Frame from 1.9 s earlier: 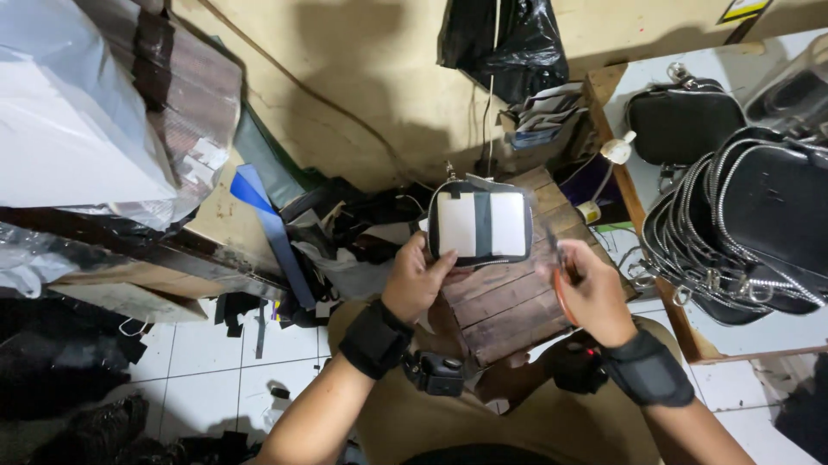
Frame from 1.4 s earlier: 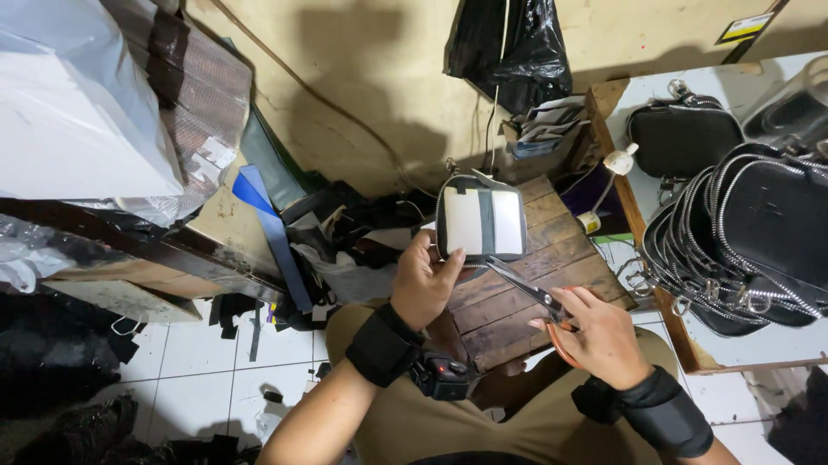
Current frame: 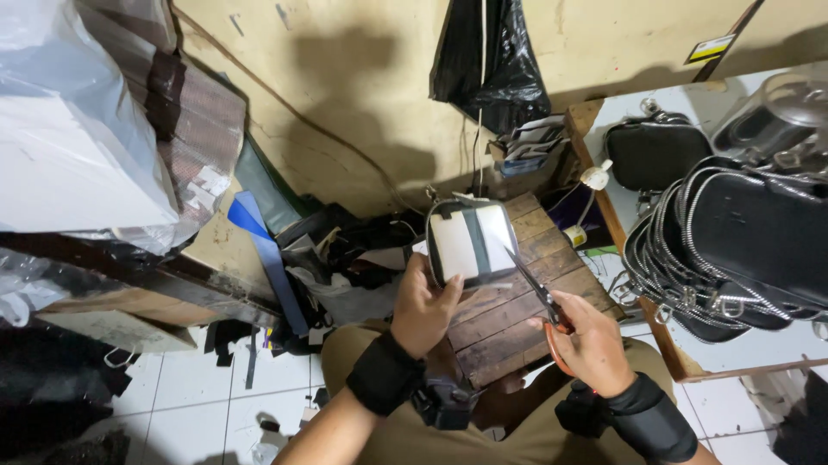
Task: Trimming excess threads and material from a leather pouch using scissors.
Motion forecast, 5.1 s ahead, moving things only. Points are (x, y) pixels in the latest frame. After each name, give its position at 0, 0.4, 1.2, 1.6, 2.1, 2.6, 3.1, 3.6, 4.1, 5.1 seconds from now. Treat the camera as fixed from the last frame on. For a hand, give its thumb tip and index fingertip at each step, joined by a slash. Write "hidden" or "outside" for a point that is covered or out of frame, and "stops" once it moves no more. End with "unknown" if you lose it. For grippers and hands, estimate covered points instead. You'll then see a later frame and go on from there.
orange-handled scissors: (546, 301) (555, 293) (546, 297) (544, 296) (569, 311) (562, 278) (544, 310) (546, 305) (544, 307) (557, 294)
black and white zippered pouch panel: (471, 243) (482, 271) (489, 283) (486, 283) (489, 288) (501, 292) (500, 290) (502, 295) (503, 299) (490, 268)
left hand: (458, 273)/(446, 259) (445, 294)/(437, 283) (442, 305)/(439, 294) (446, 311)/(440, 295) (444, 312)/(436, 298) (467, 290)/(464, 271) (468, 297)/(467, 275) (473, 302)/(467, 283) (478, 306)/(473, 285) (465, 250)/(456, 229)
right hand: (546, 327)/(551, 293) (556, 319)/(560, 286) (544, 325)/(553, 298) (544, 328)/(553, 288) (549, 321)/(548, 299) (536, 291)/(546, 277) (543, 337)/(556, 299) (550, 327)/(554, 297) (547, 333)/(550, 299) (542, 311)/(550, 294)

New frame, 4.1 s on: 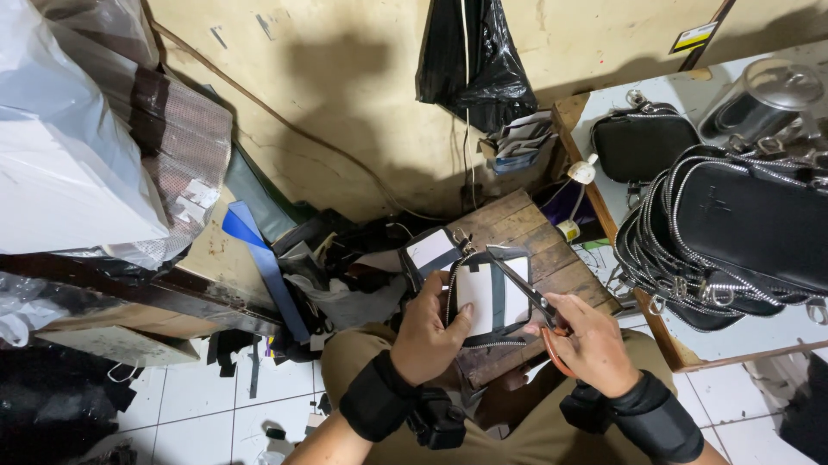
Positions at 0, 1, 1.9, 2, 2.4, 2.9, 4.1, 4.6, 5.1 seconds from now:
orange-handled scissors: (538, 304) (551, 291) (544, 311) (536, 306) (534, 303) (534, 303) (547, 310) (530, 313) (527, 314)
black and white zippered pouch panel: (490, 298) (485, 270) (523, 292) stops
black and white zippered pouch panel: (431, 254) (431, 254) (444, 226) (454, 227) (534, 251) (505, 262) (464, 255) (472, 227) (483, 226)
left hand: (472, 305)/(466, 285) (459, 250)/(449, 229) (424, 258)/(413, 270) (431, 259)/(419, 271) (471, 270)/(466, 272) (474, 275)/(474, 277) (461, 259)/(460, 266) (460, 265)/(457, 263) (464, 267)/(459, 266)
right hand: (542, 329)/(544, 295) (537, 308)/(544, 291) (528, 331)/(535, 304) (525, 333)/(533, 302) (524, 331)/(540, 291) (528, 330)/(542, 292) (532, 339)/(541, 304) (521, 341)/(534, 299) (518, 343)/(528, 304)

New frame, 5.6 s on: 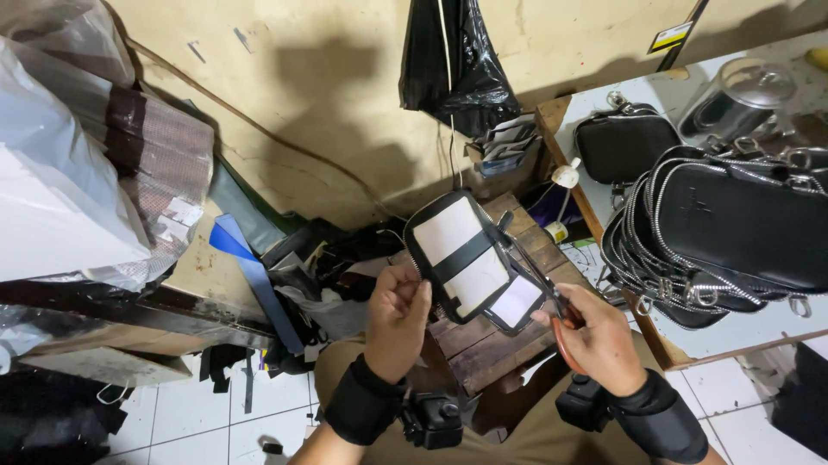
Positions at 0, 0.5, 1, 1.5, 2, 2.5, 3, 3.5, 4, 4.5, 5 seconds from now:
orange-handled scissors: (552, 296) (537, 300) (535, 297) (528, 296) (528, 298) (539, 300) (541, 302) stops
black and white zippered pouch panel: (459, 257) (465, 264) (476, 267) (480, 274) (480, 275) (472, 270) (454, 265) (457, 268) stops
left hand: (426, 285)/(421, 282) (435, 297)/(429, 298) (453, 310)/(446, 308) (462, 317)/(453, 313) (461, 317)/(452, 314) (443, 306)/(435, 310) (426, 301)/(419, 302) stops
right hand: (542, 321)/(549, 296) (525, 324)/(541, 290) (519, 319)/(534, 295) (515, 319)/(529, 292) (512, 321)/(524, 299) (526, 326)/(529, 310) (535, 326)/(547, 298) (528, 329)/(546, 295) (545, 321)/(549, 296) stops

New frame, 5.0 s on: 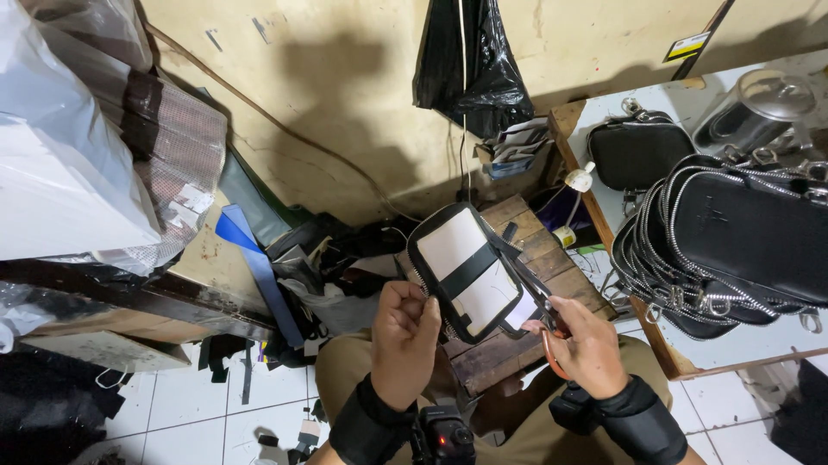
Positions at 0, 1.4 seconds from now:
orange-handled scissors: (546, 310) (503, 283)
black and white zippered pouch panel: (466, 271) (474, 287)
left hand: (433, 302)/(425, 303) (451, 293)/(437, 290)
right hand: (544, 329)/(551, 301) (498, 300)/(502, 282)

